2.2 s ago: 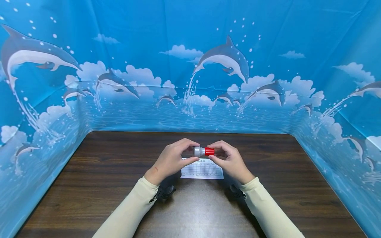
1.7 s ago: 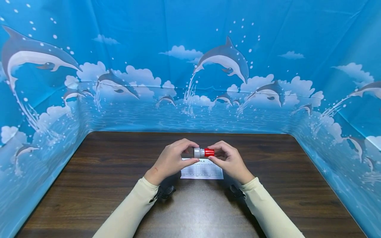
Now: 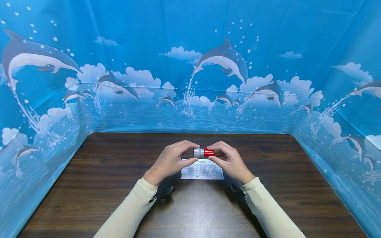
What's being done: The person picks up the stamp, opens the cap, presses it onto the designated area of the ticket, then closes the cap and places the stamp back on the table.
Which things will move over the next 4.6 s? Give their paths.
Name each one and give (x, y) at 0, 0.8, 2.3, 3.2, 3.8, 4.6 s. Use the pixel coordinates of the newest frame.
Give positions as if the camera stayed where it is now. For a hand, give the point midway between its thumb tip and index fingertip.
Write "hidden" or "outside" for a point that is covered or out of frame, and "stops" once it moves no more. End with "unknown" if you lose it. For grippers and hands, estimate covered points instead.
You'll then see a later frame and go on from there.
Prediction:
red-handled stamp: (206, 153) (206, 153) (207, 153) (213, 145) (217, 146) (223, 146)
translucent round stamp cap: (196, 153) (197, 153) (197, 153) (184, 144) (169, 146) (164, 148)
left hand: (194, 154) (194, 155) (194, 155) (182, 143) (165, 144) (161, 148)
right hand: (203, 155) (203, 155) (204, 155) (212, 147) (216, 148) (222, 147)

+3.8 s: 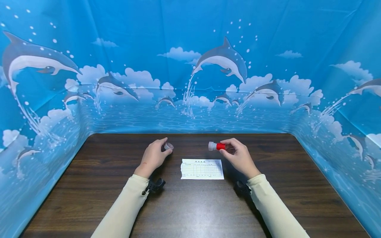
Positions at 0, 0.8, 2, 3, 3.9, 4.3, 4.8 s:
left hand: (165, 144) (161, 148) (167, 148) (186, 169) (185, 164) stops

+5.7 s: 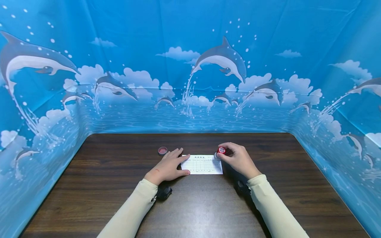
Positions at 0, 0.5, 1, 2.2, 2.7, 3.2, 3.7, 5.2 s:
red-handled stamp: (220, 153) (218, 158) (217, 160) stops
right hand: (214, 152) (210, 160) (210, 161) stops

